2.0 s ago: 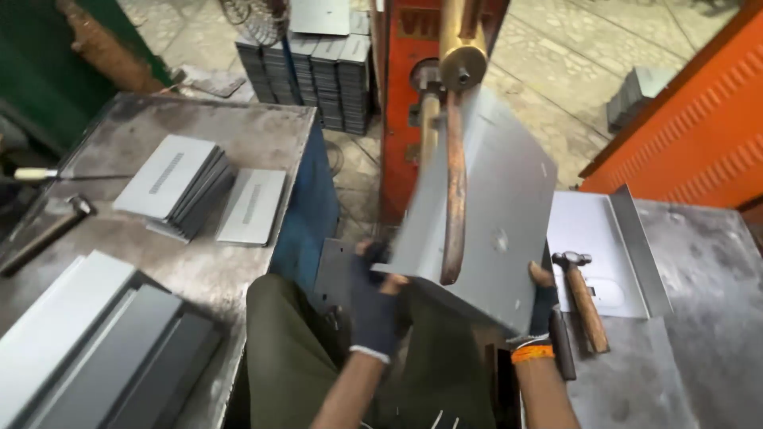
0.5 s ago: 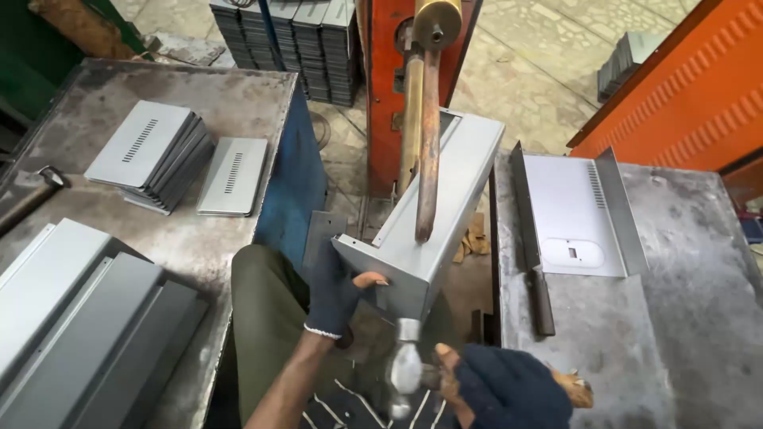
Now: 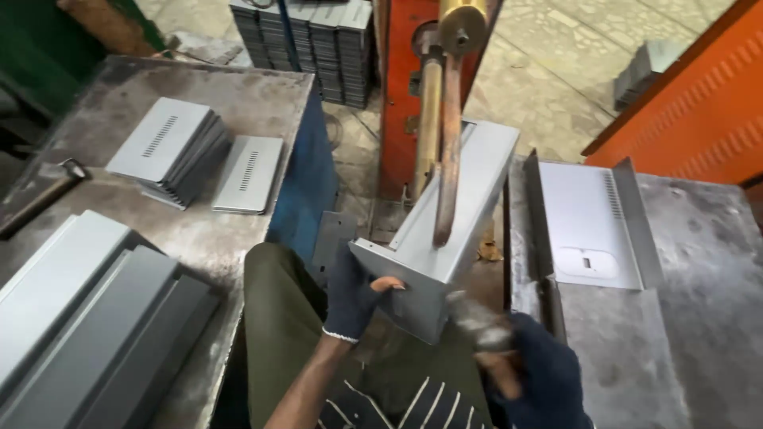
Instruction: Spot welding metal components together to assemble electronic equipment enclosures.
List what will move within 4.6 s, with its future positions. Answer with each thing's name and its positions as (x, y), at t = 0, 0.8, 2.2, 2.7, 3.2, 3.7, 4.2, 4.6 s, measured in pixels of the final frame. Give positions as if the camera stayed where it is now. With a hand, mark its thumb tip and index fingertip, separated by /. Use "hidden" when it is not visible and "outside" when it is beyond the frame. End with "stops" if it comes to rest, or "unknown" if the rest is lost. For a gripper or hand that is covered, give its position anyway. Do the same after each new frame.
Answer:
grey metal enclosure with vented end: (441, 226) (444, 236) (528, 218) (544, 224) (541, 227) (532, 201) (536, 205) (535, 243)
ball-peen hammer with light wooden handle: (495, 348) (494, 328) hidden hidden hidden (569, 241) stops
left hand: (401, 280)/(375, 252) (404, 277)/(374, 248) (425, 249)/(414, 186) (432, 258)/(424, 196) (428, 263)/(414, 195) (424, 216)/(418, 168) (372, 188)/(424, 177) (338, 207)/(392, 203)
right hand: (490, 353)/(501, 329) (488, 328)/(486, 310) (497, 180)/(516, 204) (503, 184)/(530, 207) (497, 195)/(521, 219) (494, 157)/(510, 180) (494, 173)/(514, 197) (485, 205)/(511, 231)

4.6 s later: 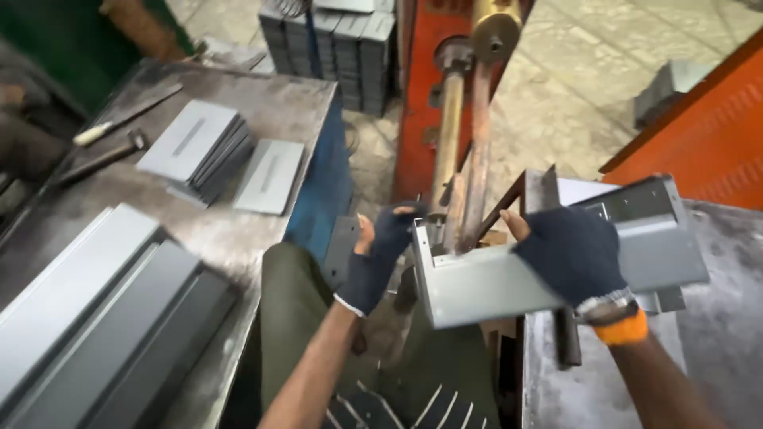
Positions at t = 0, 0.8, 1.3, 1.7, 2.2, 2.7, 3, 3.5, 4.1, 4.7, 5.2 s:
grey metal enclosure with vented end: (554, 260) (426, 317) (355, 195) (351, 197) (358, 195) (361, 196) (368, 193) (372, 187) (364, 234) outside outside
left hand: (361, 215)/(412, 213) (371, 253)/(350, 292) (425, 182)/(404, 196) (415, 180)/(393, 196) (418, 178)/(400, 189) (426, 183)/(406, 193) (432, 176)/(414, 185) (434, 175)/(417, 185) (429, 212)/(410, 229) outside (645, 327)/(644, 319)
right hand: (506, 219)/(530, 247) (587, 291)/(535, 264) (457, 263)/(478, 210) (450, 265)/(471, 214) (449, 261)/(474, 216) (464, 258)/(482, 218) (486, 230)/(481, 206) (486, 230)/(486, 206) (500, 248)/(492, 230) (739, 307)/(733, 327) (758, 342)/outside

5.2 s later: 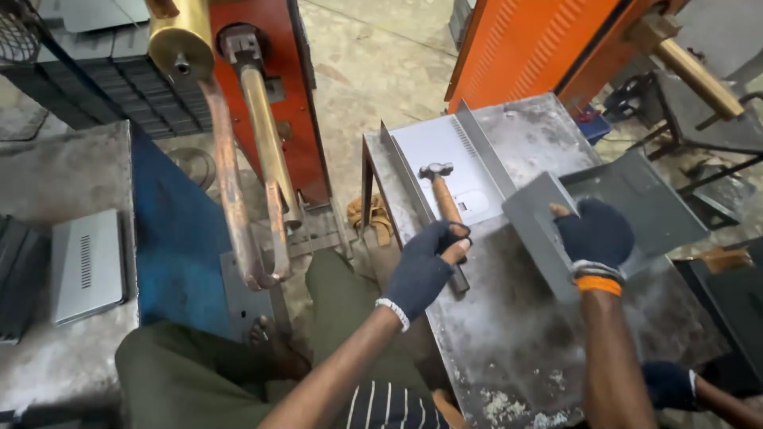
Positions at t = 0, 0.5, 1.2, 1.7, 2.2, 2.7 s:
left hand: (464, 244)/(464, 236) (426, 251)/(429, 250) (102, 364)/(94, 348) outside outside (89, 394)/(87, 329)
right hand: (556, 205)/(580, 216) (516, 223)/(540, 223) (140, 378)/(149, 362) (93, 374)/(107, 363) (29, 383)/(32, 350) (77, 403)/(52, 297)

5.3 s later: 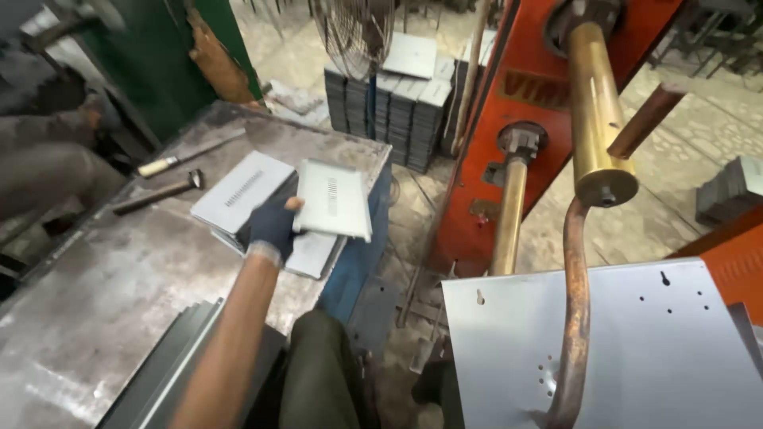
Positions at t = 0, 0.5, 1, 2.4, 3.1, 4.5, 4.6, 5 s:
folded metal enclosure body with mounting holes: hidden hidden (577, 377) (624, 314) (610, 331) (607, 334) (607, 335) (607, 341)
small vented metal end plate: (334, 200) (371, 328) (429, 381) (477, 310) (462, 347) outside outside outside
left hand: (307, 213)/(303, 202) (372, 336)/(393, 347) (413, 358)/(445, 362) (511, 421)/(466, 297) (494, 382)/(451, 307) (466, 367)/(456, 304) (467, 366)/(452, 302) (471, 361)/(474, 326)

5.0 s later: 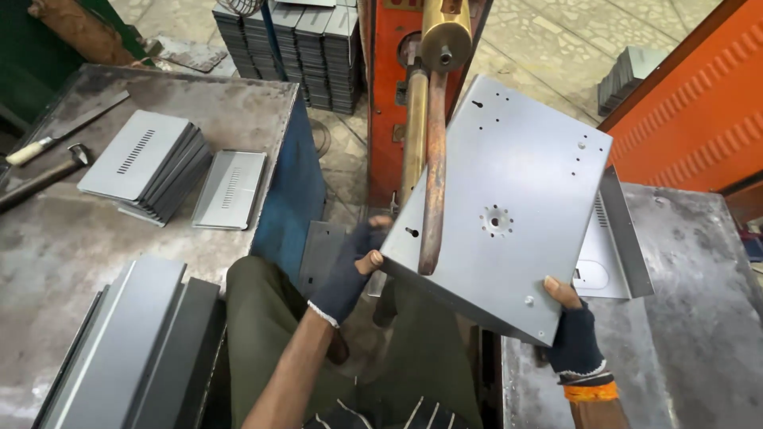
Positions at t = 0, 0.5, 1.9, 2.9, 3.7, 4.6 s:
folded metal enclosure body with mounting holes: (501, 209) (495, 210) (498, 190) (499, 198) (511, 188) (459, 185)
small vented metal end plate: (459, 305) (453, 306) (469, 292) (465, 303) (495, 296) (437, 287)
left hand: (385, 252)/(392, 227) (372, 250)/(372, 217) (384, 247)/(401, 231) (379, 257)/(394, 246) (419, 278)/(413, 236) (362, 261)/(349, 231)
right hand: (552, 281)/(533, 269) (546, 284)/(528, 275) (560, 258)/(543, 251) (554, 272)/(534, 260) (581, 253)/(566, 249) (524, 246)/(509, 236)

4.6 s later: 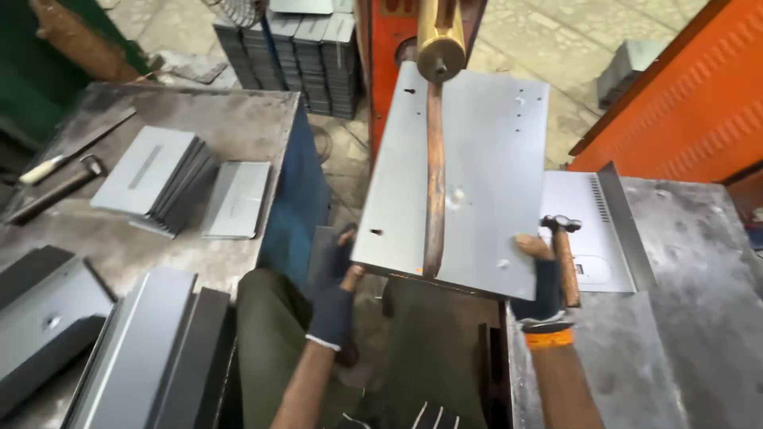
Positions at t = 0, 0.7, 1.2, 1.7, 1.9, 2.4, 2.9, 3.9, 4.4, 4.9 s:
folded metal enclosure body with mounting holes: (457, 185) (399, 177) (470, 211) (451, 264) (476, 251) (525, 237) (530, 241) (511, 225) (507, 276) (425, 370)
small vented metal end plate: (439, 286) (438, 295) (437, 300) (390, 267) (390, 263) (411, 279) (411, 282) (398, 264) (385, 307) (425, 350)
left hand: (364, 263)/(351, 234) (301, 244)/(307, 238) (386, 263)/(350, 245) (412, 234)/(391, 205) (411, 248)/(393, 203) (416, 282)/(404, 216) (417, 288)/(405, 226) (340, 223)/(402, 209) (312, 249)/(359, 235) (325, 302)/(342, 290)
right hand: (524, 243)/(509, 233) (463, 236)/(451, 224) (499, 273)/(489, 259) (451, 218)/(463, 233) (456, 201)/(474, 222) (469, 205)/(492, 233) (470, 216)/(495, 240) (458, 201)/(477, 214) (450, 242)/(477, 266) (527, 317)/(518, 304)

